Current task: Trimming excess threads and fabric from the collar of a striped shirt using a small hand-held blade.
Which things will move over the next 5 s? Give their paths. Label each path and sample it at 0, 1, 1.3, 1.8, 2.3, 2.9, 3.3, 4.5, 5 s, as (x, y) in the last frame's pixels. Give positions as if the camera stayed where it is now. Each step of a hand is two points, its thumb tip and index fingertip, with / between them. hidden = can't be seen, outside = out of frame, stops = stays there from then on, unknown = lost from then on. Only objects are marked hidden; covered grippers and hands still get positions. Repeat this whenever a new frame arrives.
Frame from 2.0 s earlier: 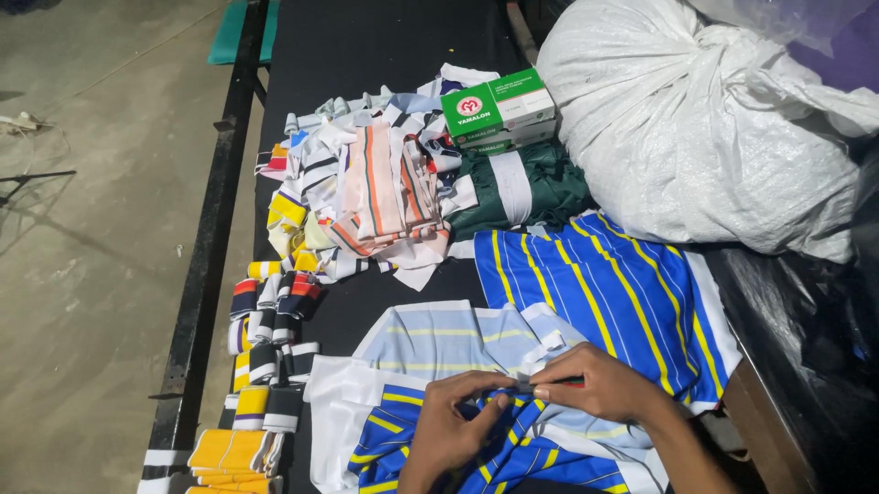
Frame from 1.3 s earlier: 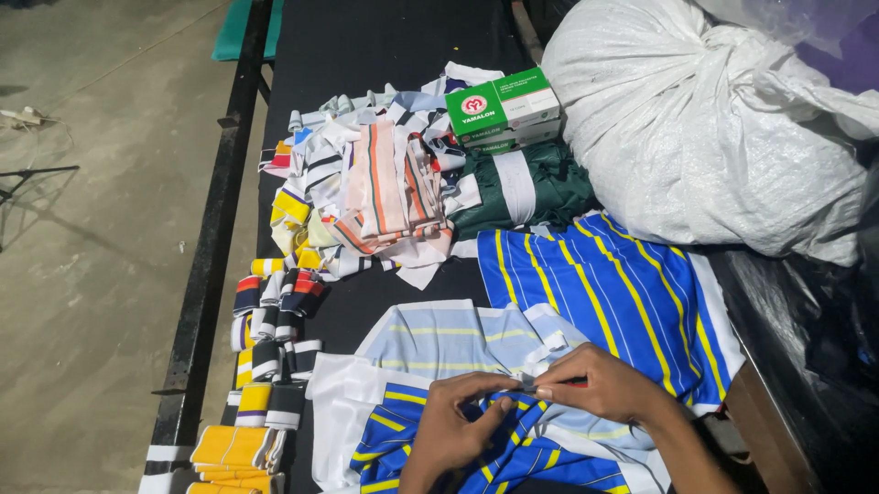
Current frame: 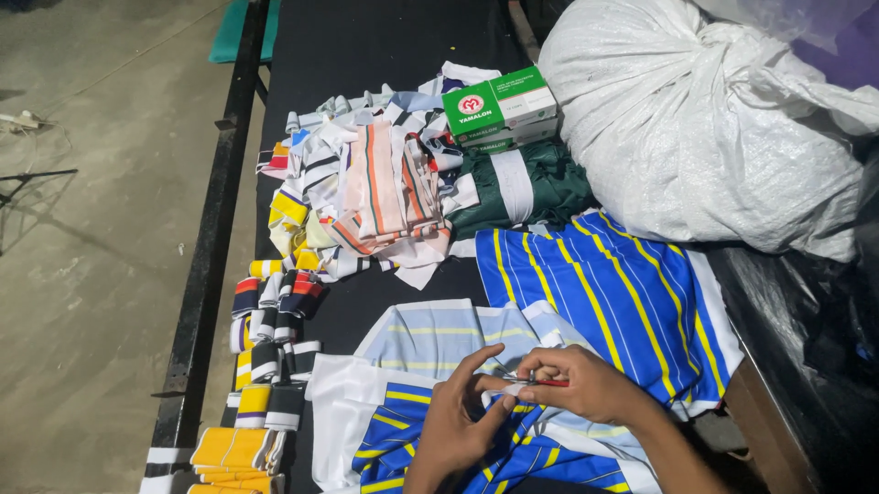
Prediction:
red-handled thread snips: (541, 381) (557, 376) (556, 372) (562, 373) (552, 377) stops
left hand: (515, 395)/(505, 345) (513, 401)/(498, 401) (496, 384)/(513, 376) (506, 386)/(508, 379) (503, 383)/(505, 373) stops
right hand: (519, 395)/(522, 388) (537, 387)/(540, 386) (534, 380)/(537, 381) (542, 379)/(532, 375) (537, 385)/(526, 392) stops

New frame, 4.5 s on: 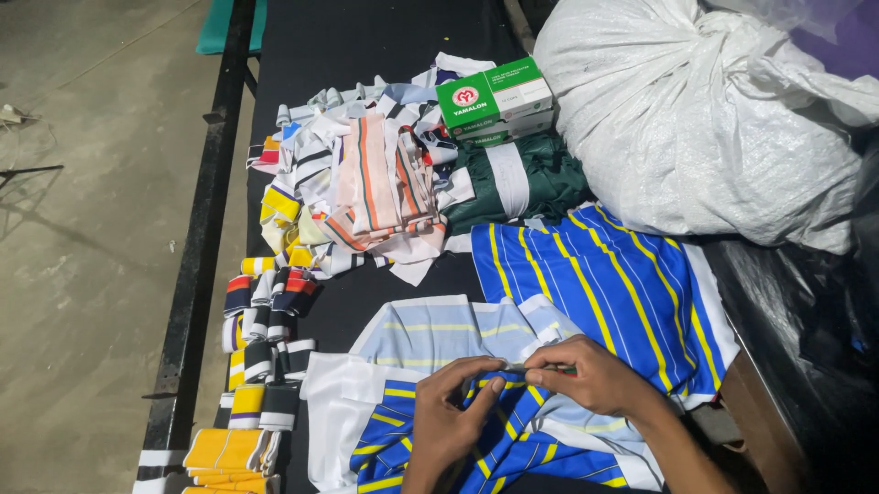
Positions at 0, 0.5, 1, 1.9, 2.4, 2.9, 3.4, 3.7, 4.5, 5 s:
left hand: (503, 380)/(504, 365) (504, 381)/(506, 365) (507, 383)/(508, 367) (508, 383)/(510, 367) (511, 385)/(512, 367) (510, 385)/(512, 367) (515, 387)/(515, 369) (514, 386)/(514, 369) (514, 388)/(516, 370) (519, 391)/(521, 373)

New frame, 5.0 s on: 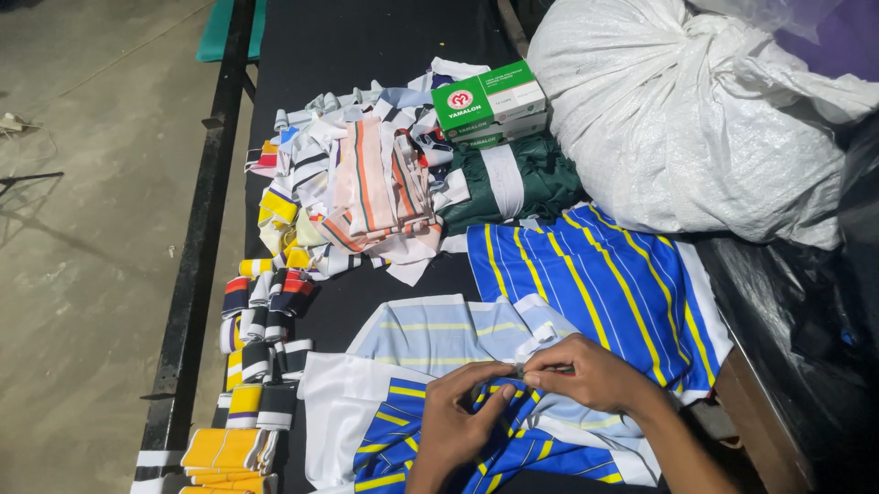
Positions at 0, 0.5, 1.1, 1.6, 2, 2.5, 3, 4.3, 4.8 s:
red-handled thread snips: (547, 369) (550, 369) (539, 355) (534, 357) (539, 358) (552, 351) (601, 315) (544, 369) (544, 370)
left hand: (514, 387)/(516, 369) (512, 386)/(514, 368) (510, 383)/(511, 385) (502, 383)/(505, 370) (482, 375)/(480, 376) (479, 371)/(469, 372) (479, 371)/(481, 366) (487, 373)/(490, 363) (497, 381)/(501, 368)
right hand: (524, 380)/(526, 392) (529, 381)/(530, 393) (513, 387)/(506, 366) (516, 371)/(523, 379) (518, 379)/(527, 381) (530, 374)/(530, 373) (577, 332)/(571, 324) (527, 372)/(510, 379) (522, 381)/(518, 380)

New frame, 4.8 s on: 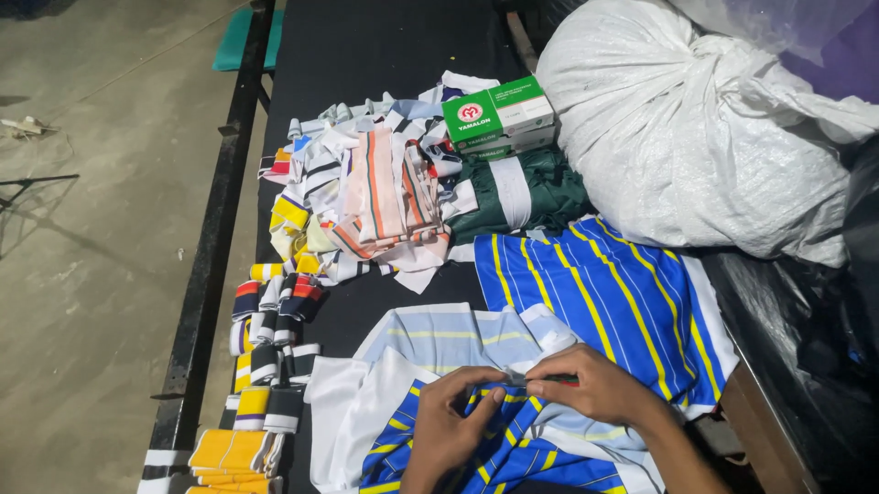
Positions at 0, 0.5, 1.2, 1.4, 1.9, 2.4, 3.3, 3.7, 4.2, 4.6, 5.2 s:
left hand: (503, 389)/(507, 377) (507, 390)/(511, 378) (503, 387)/(508, 375) (507, 388)/(511, 374) (511, 390)/(514, 375) (514, 393)/(519, 376) (519, 395)/(523, 378) (507, 384)/(512, 368) (508, 381)/(517, 371) (490, 392)/(490, 386) (501, 399)/(487, 402)

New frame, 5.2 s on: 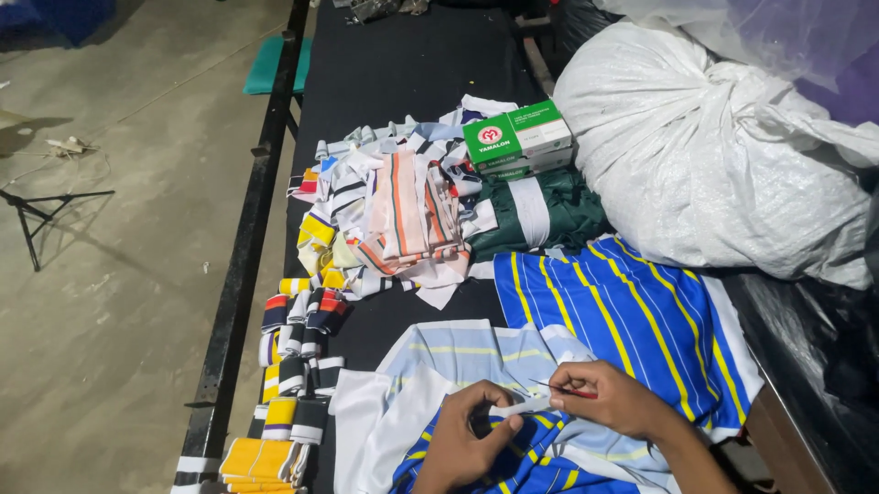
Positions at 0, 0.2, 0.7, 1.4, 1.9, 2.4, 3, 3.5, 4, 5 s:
left hand: (522, 414)/(508, 417) (512, 401)/(496, 406) (514, 412)/(533, 402) (511, 405)/(527, 399) (518, 409)/(529, 404) (505, 393)/(511, 388) (506, 395)/(508, 384) (519, 406)/(522, 393) stops
right hand: (549, 402)/(554, 404) (548, 398)/(554, 400) (551, 390)/(556, 394) (544, 384)/(554, 393) (542, 388)/(551, 394) (550, 383)/(526, 371) (550, 405)/(536, 405) stops

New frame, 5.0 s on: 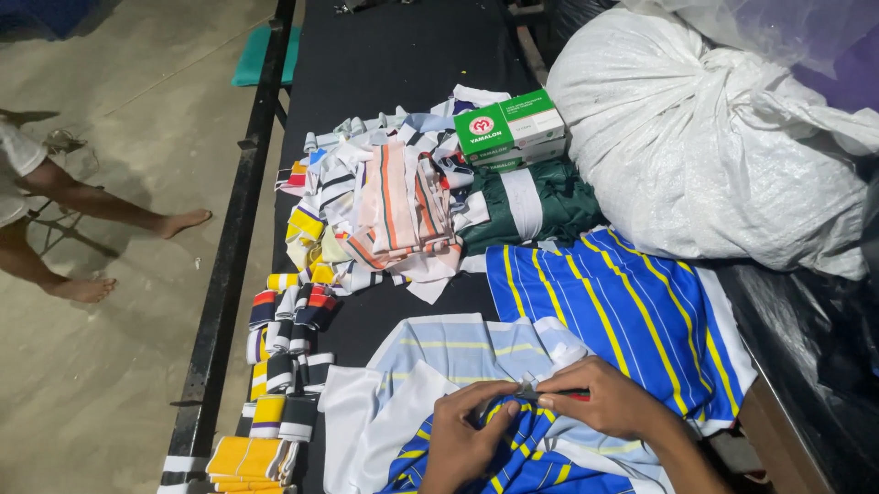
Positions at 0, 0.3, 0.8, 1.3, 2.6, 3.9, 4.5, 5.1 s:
red-handled thread snips: (559, 394) (557, 395) (559, 394) (560, 396) (565, 391) (559, 384) (565, 375) (560, 376)
left hand: (518, 403)/(521, 389) (522, 404)/(526, 388) (522, 406)/(526, 388) (528, 409)/(533, 392) (513, 398)/(524, 387) (506, 400)/(499, 404) (488, 409)/(516, 409) (514, 399)/(517, 400)
right hand: (538, 403)/(531, 396) (537, 404)/(531, 398) (539, 405)/(535, 402) (537, 408)/(533, 404) (554, 402)/(542, 391) (536, 401)/(527, 396) (539, 387)/(532, 382) (539, 383)/(531, 380)

